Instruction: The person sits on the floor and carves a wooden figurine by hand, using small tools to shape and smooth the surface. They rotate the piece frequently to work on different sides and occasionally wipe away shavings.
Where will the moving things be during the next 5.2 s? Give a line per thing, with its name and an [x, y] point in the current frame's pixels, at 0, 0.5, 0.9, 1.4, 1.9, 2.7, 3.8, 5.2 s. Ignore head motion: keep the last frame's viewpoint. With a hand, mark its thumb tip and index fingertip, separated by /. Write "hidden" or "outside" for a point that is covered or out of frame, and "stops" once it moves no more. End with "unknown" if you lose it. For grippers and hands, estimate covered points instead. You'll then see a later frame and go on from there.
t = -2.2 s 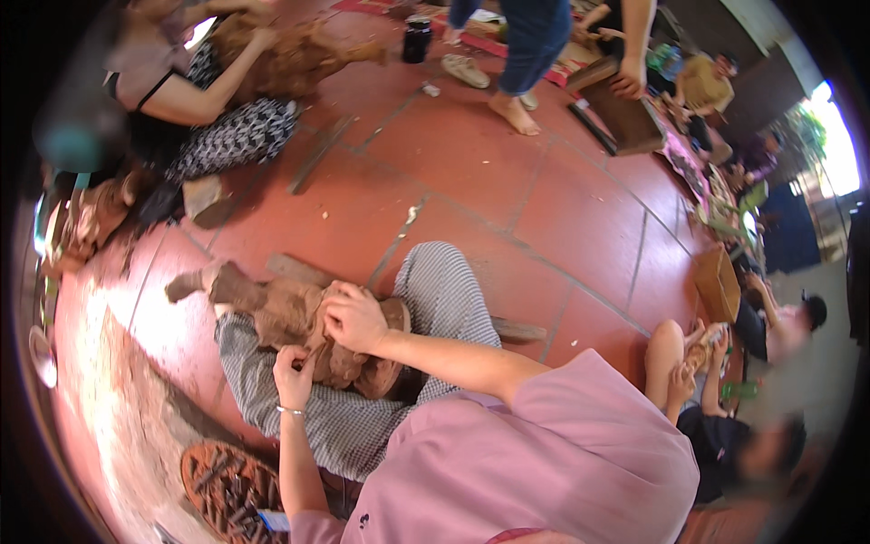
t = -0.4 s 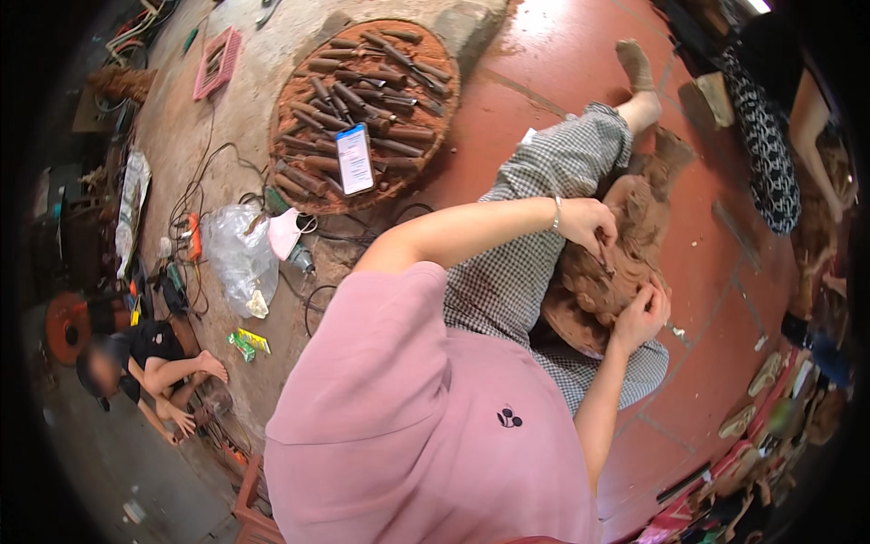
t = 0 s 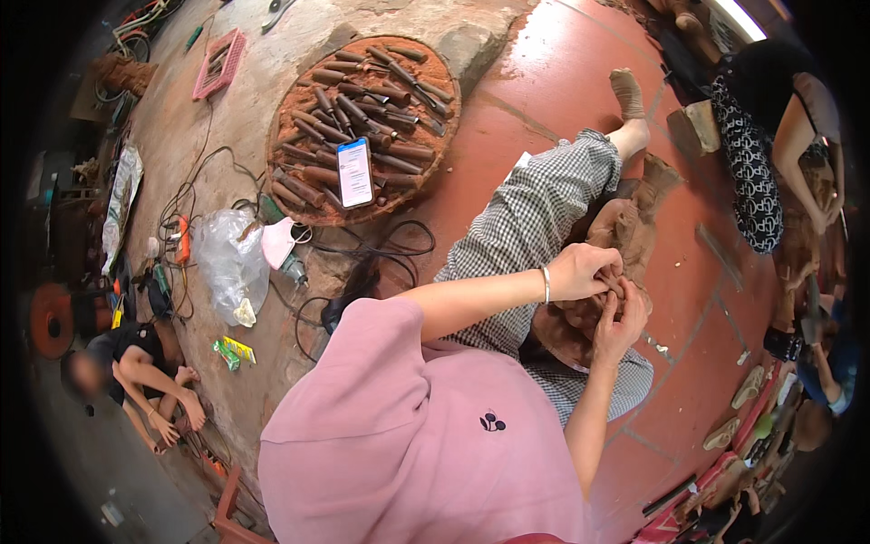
carved wooden figurine: [612, 258] [601, 267] [617, 274] [617, 271] [619, 274] [619, 274] stops
small folded strip of brown sandpaper: [613, 282] [612, 282] [604, 283] [601, 272] [602, 270] [618, 270] [577, 253] [583, 253]
left hand: [607, 285]/[615, 270] [378, 144]/[343, 130] [364, 150]/[326, 149] [364, 151]/[333, 144] [374, 148]/[346, 136] [602, 254]/[617, 232] [573, 259]/[575, 248] [578, 251]/[575, 244]
right hand: [618, 292]/[627, 284] [614, 296]/[619, 292] [605, 295]/[612, 294] [596, 286]/[602, 287] [600, 285]/[604, 285] [612, 284]/[607, 288] [625, 286]/[622, 289] [620, 280]/[613, 286]

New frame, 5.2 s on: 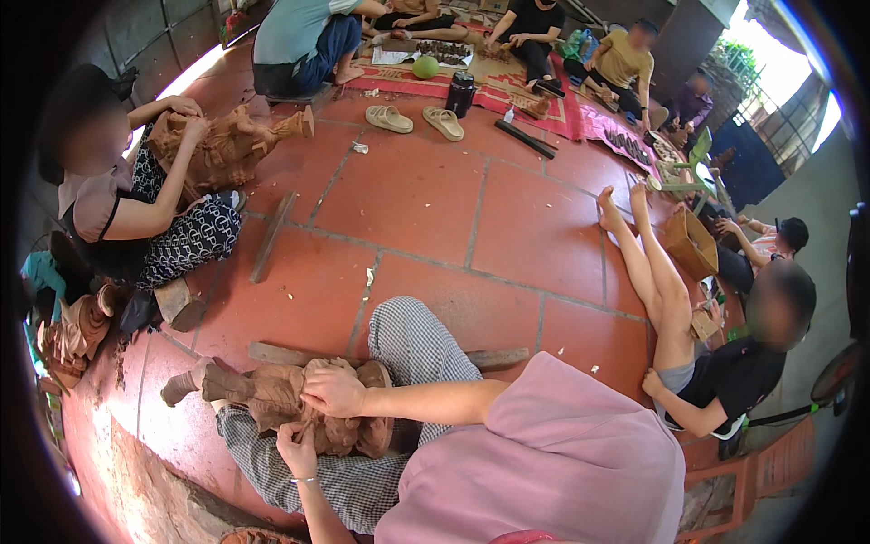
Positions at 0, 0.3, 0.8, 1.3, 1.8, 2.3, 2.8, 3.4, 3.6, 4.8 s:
small folded strip of brown sandpaper: [307, 423] [303, 432] [306, 427] [305, 428] [309, 429] [307, 433] [304, 431] [304, 433] [303, 426] [289, 436]

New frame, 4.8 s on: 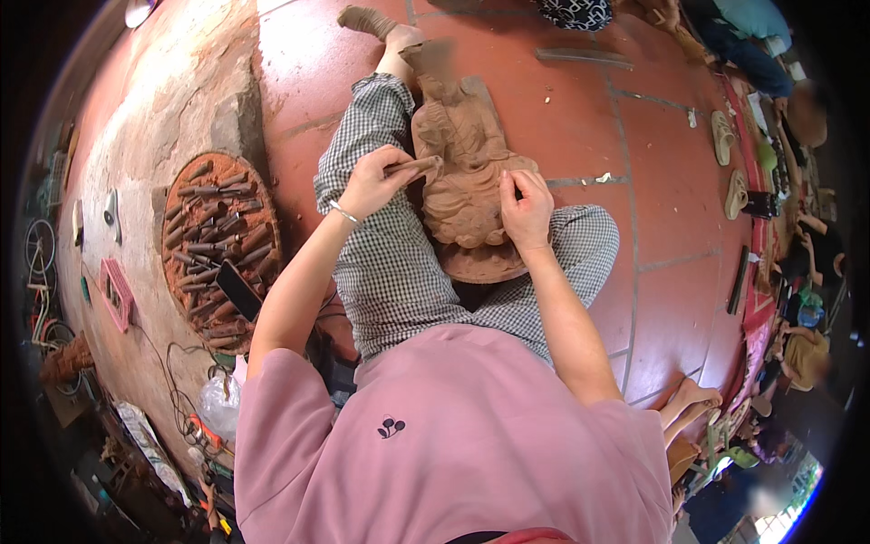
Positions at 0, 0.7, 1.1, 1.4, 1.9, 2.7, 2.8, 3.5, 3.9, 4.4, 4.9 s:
small folded strip of brown sandpaper: [419, 165] [452, 189] [457, 186] [434, 189] [454, 192] [455, 192] [461, 190] [417, 182] [440, 199] [422, 198] [429, 197]
left hand: [419, 177]/[415, 170] [446, 193]/[438, 188] [453, 189]/[441, 186] [437, 196]/[425, 194] [450, 194]/[435, 190] [449, 195]/[432, 191] [461, 193]/[441, 191] [421, 188]/[409, 187] [440, 207]/[429, 199] [426, 208]/[419, 197] [431, 207]/[423, 197]

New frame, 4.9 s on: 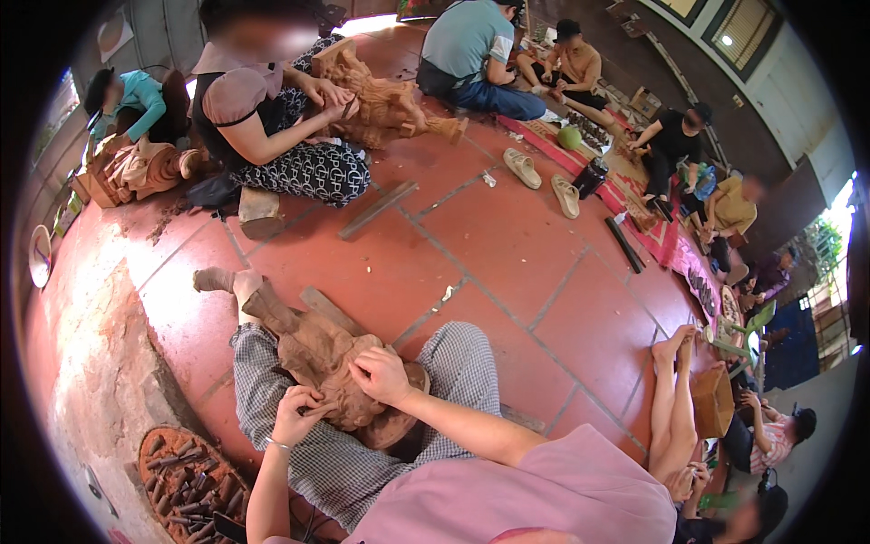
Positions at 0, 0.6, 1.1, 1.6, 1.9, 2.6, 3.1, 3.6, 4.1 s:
left hand: [330, 410]/[319, 406] [336, 399]/[328, 400] [339, 394]/[331, 398] [333, 402]/[324, 407] [336, 399]/[329, 397] [329, 402]/[325, 396] [319, 405]/[312, 402] [318, 406]/[312, 404] [324, 396]/[319, 398]

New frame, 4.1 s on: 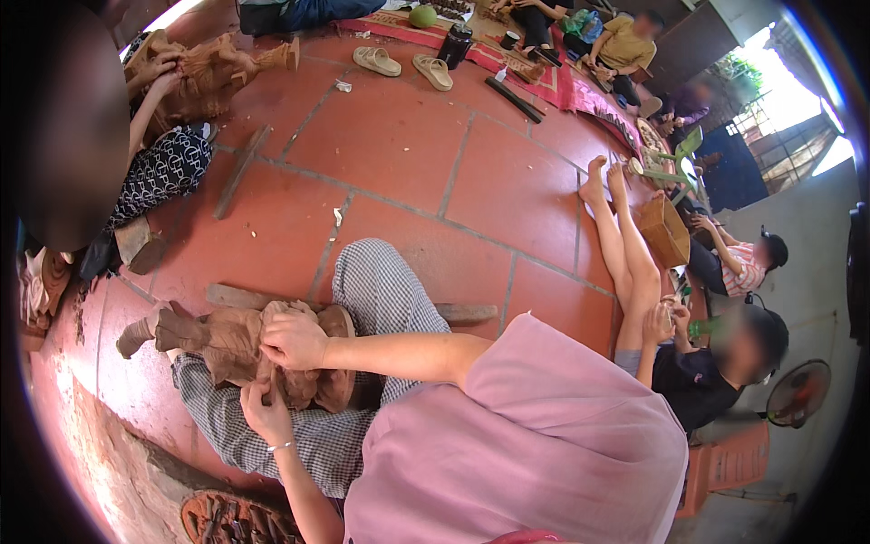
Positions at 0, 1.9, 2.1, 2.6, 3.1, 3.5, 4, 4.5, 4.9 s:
small folded strip of brown sandpaper: [269, 385] [290, 405] [272, 360] [270, 384] hidden hidden hidden hidden hidden
left hand: [270, 385]/[266, 392] [294, 412]/[283, 410] [302, 390]/[270, 407] [326, 363]/[274, 392] [316, 368]/[269, 383] [319, 372]/[271, 389] [317, 372]/[271, 390] [314, 376]/[272, 386] [307, 377]/[268, 391]
right hand: [266, 350]/[276, 348] [294, 401]/[286, 395] [277, 365]/[272, 359] [276, 384]/[268, 374] [273, 394]/[269, 388] [276, 396]/[271, 389] [269, 402]/[265, 390] [282, 395]/[274, 392] [271, 394]/[268, 389]

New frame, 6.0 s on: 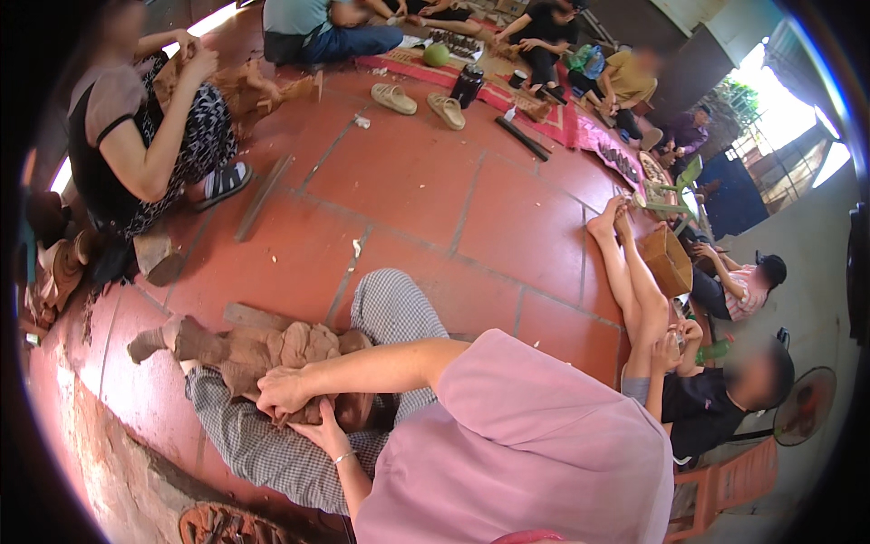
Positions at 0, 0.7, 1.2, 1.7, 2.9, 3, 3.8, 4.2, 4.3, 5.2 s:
small folded strip of brown sandpaper: hidden hidden hidden [305, 326] [296, 405] [295, 399] [293, 361] [292, 338] [301, 331] hidden
left hand: [323, 399]/[281, 407] [333, 399]/[287, 409] [335, 391]/[289, 404] [306, 391]/[287, 399] [340, 391]/[283, 403] [339, 393]/[282, 402] [333, 396]/[281, 399] [279, 403]/[278, 387] [273, 405]/[278, 385] [286, 397]/[283, 382]
right hand: [283, 417]/[278, 413] [287, 413]/[284, 408] [280, 410]/[279, 405] [296, 325]/[287, 322] [308, 403]/[297, 401] [296, 411]/[287, 406] [291, 409]/[284, 405] [295, 350]/[295, 344] [305, 339]/[305, 334] [363, 295]/[360, 300]

